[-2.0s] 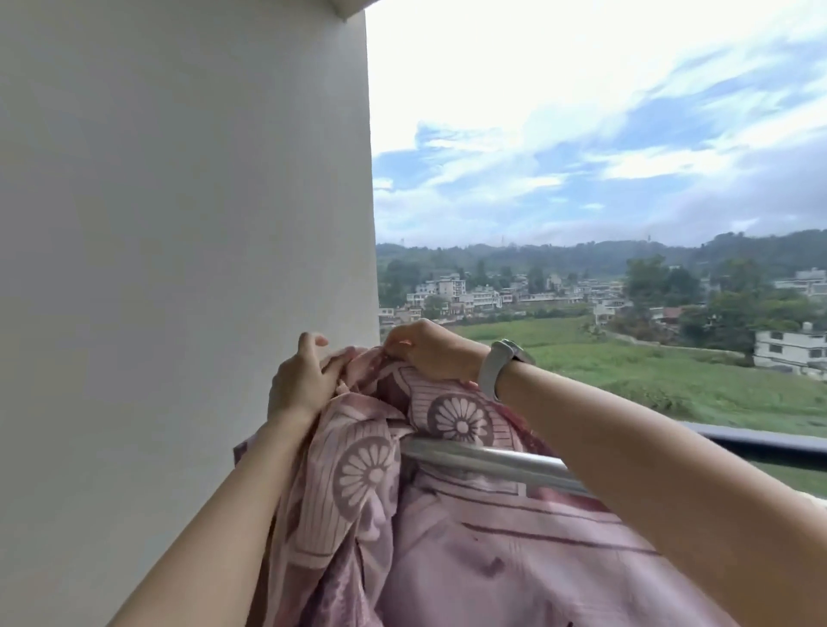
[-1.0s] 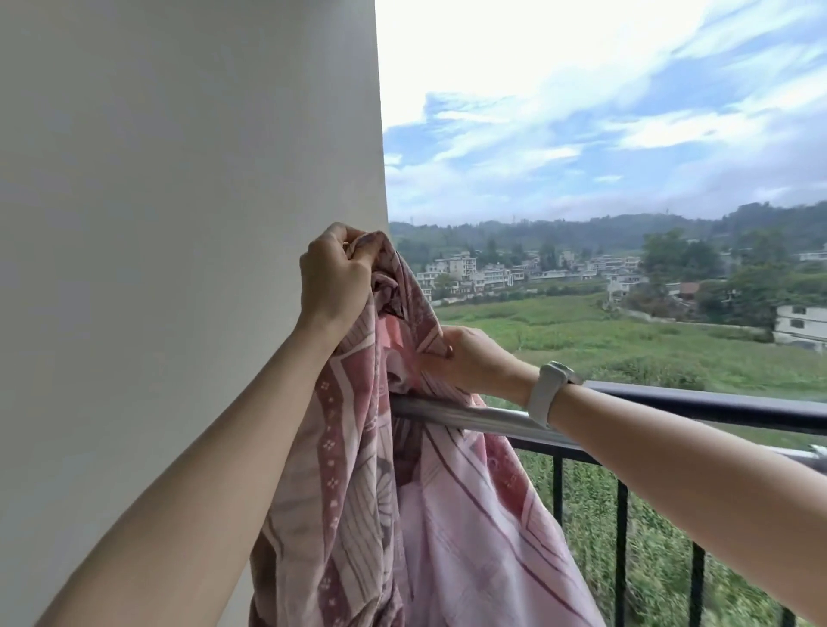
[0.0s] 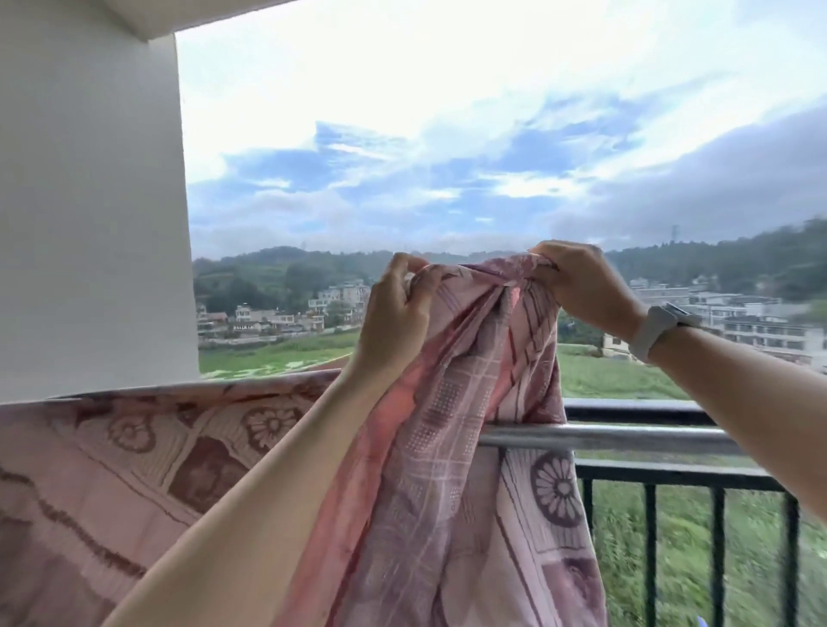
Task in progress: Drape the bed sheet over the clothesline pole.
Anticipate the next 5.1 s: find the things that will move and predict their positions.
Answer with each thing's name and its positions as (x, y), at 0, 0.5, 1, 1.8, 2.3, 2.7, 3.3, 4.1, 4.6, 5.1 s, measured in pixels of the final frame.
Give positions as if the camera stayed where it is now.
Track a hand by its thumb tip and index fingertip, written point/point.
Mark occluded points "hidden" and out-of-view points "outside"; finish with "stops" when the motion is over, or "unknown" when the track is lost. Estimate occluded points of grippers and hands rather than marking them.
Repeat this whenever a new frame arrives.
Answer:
pink patterned bed sheet: (375, 485) (447, 626) outside outside outside outside outside (666, 557) (667, 401) outside
left hand: (441, 264)/(437, 270) (604, 499)/(592, 486) (715, 547)/(652, 501) outside outside outside outside (652, 309)/(678, 329) (658, 207)/(677, 221) (789, 500)/(753, 451)
right hand: (527, 260)/(534, 278) (737, 487)/(731, 478) (715, 444)/(704, 428) outside/(797, 575) outside outside outside (685, 396)/(667, 404) (742, 143)/(726, 150) outside/(826, 438)

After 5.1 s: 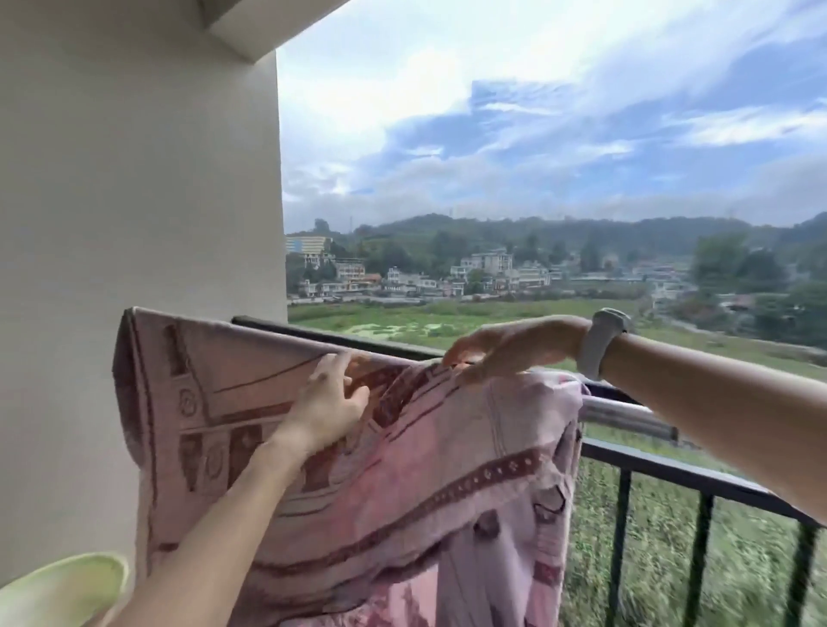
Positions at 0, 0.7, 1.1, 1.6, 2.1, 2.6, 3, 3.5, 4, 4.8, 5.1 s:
pink patterned bed sheet: (355, 478) (382, 585) (374, 588) (503, 613) hidden hidden outside outside outside hidden hidden
left hand: (367, 390)/(371, 361) (501, 366)/(485, 399) (449, 381)/(484, 383) outside/(757, 318) outside outside outside unknown
right hand: (453, 383)/(439, 365) (543, 450)/(540, 347) (669, 325)/(664, 332) outside unknown

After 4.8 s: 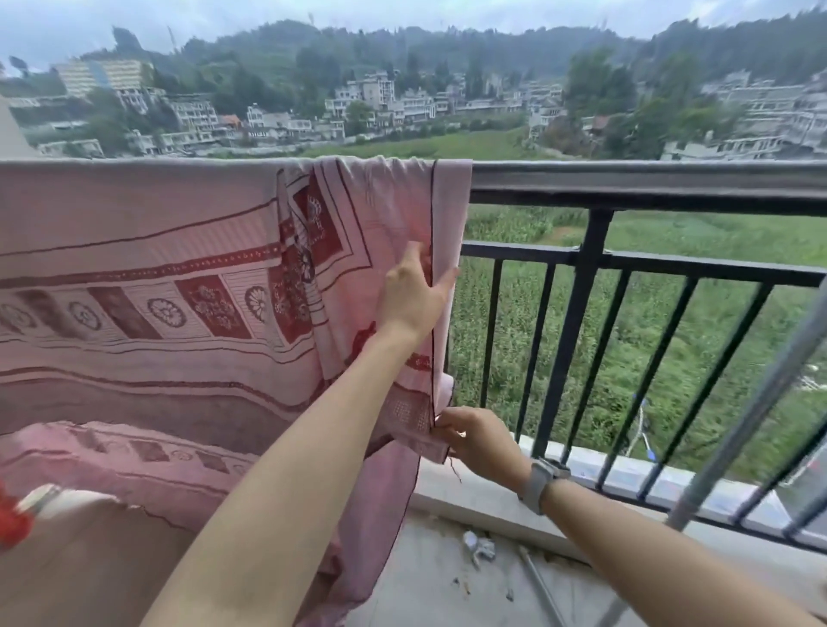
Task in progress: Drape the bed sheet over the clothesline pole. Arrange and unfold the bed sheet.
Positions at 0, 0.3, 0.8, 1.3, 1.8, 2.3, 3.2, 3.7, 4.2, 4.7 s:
pink patterned bed sheet: (233, 343) (239, 352) (235, 349) (316, 350) (305, 351) (290, 326) (570, 322) (692, 379) (544, 390) (650, 356)
left hand: (454, 265)/(429, 249) (456, 360)/(450, 374) (415, 568)/(406, 594) (551, 343)/(510, 324) (512, 221)/(484, 210) (515, 136)/(515, 152) outside outside outside (792, 247)/(797, 254)
right hand: (438, 428)/(433, 431) (488, 395)/(476, 377) (454, 385)/(470, 408) (543, 531)/(553, 539) (628, 312)/(598, 294) (588, 109)/(552, 99) (752, 109)/(758, 110) outside outside (785, 230)/(784, 224)

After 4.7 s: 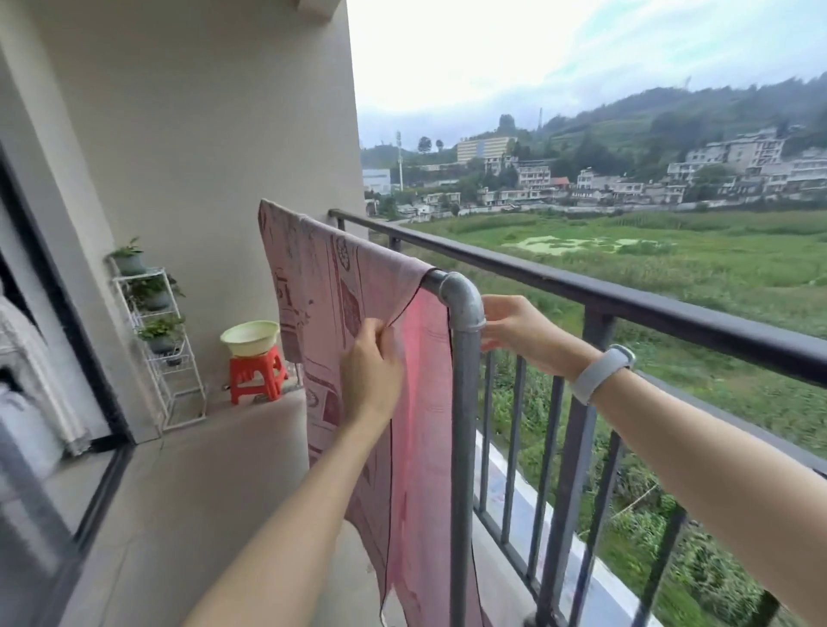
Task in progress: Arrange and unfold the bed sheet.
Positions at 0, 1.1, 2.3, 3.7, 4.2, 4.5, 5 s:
pink patterned bed sheet: (362, 388) (423, 416) (377, 405) (425, 317) stops
left hand: (385, 327)/(394, 335) (466, 454)/(426, 425) (428, 548)/(419, 570) (127, 450)/(125, 427) (151, 287)/(149, 277) (164, 263)/(163, 256) (212, 259)/(214, 256)
right hand: (459, 331)/(451, 323) (490, 409)/(498, 419) (456, 509)/(465, 497) (222, 450)/(221, 442) (207, 296)/(205, 293) (210, 271)/(208, 267) (241, 262)/(240, 256)

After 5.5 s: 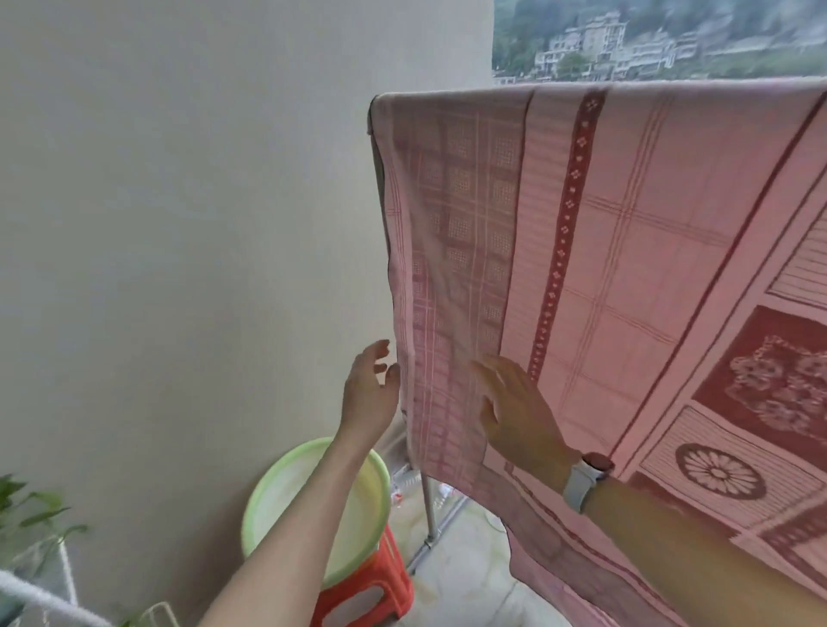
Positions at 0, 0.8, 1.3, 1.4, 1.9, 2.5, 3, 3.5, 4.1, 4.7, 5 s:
pink patterned bed sheet: (614, 317) (678, 398) (717, 410) (730, 408) (765, 420) (723, 384) (725, 446) outside outside (707, 393) (660, 348)
left hand: (393, 363)/(385, 338) (382, 390)/(383, 395) (386, 399)/(391, 386) (397, 356)/(404, 349) (388, 152)/(399, 165) (348, 88)/(357, 95) (530, 157)/(538, 71) (652, 409)/(696, 380) outside (443, 124)/(455, 93) (369, 96)/(388, 82)
right hand: (487, 396)/(472, 362) (429, 437)/(425, 402) (430, 472)/(427, 441) (438, 447)/(434, 417) (464, 294)/(451, 256) (459, 143)/(455, 89) (668, 194)/(662, 98) outside outside (545, 157)/(539, 102) (419, 108)/(427, 88)

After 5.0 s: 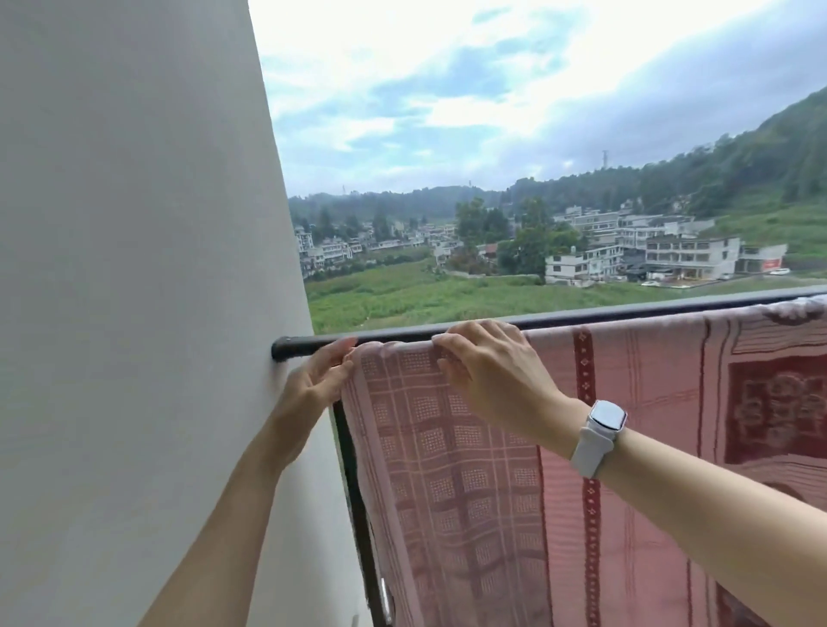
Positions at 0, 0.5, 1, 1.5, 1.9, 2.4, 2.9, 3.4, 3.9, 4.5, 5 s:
pink patterned bed sheet: (594, 478) (587, 472) (571, 477) (581, 483) (591, 483) (584, 474) (611, 472) (689, 465) (722, 448) (773, 463) (825, 469)
left hand: (362, 354)/(369, 335) (341, 342)/(347, 351) (328, 364)/(339, 364) (385, 346)/(380, 327) (414, 351)/(410, 343) (531, 331)/(511, 343) (725, 316)/(687, 324) outside/(780, 310) outside outside outside
right hand: (444, 358)/(435, 337) (404, 356)/(403, 345) (402, 364)/(392, 338) (441, 346)/(441, 341) (520, 351)/(510, 319) (622, 338)/(611, 314) (816, 317)/(789, 298) outside outside outside outside

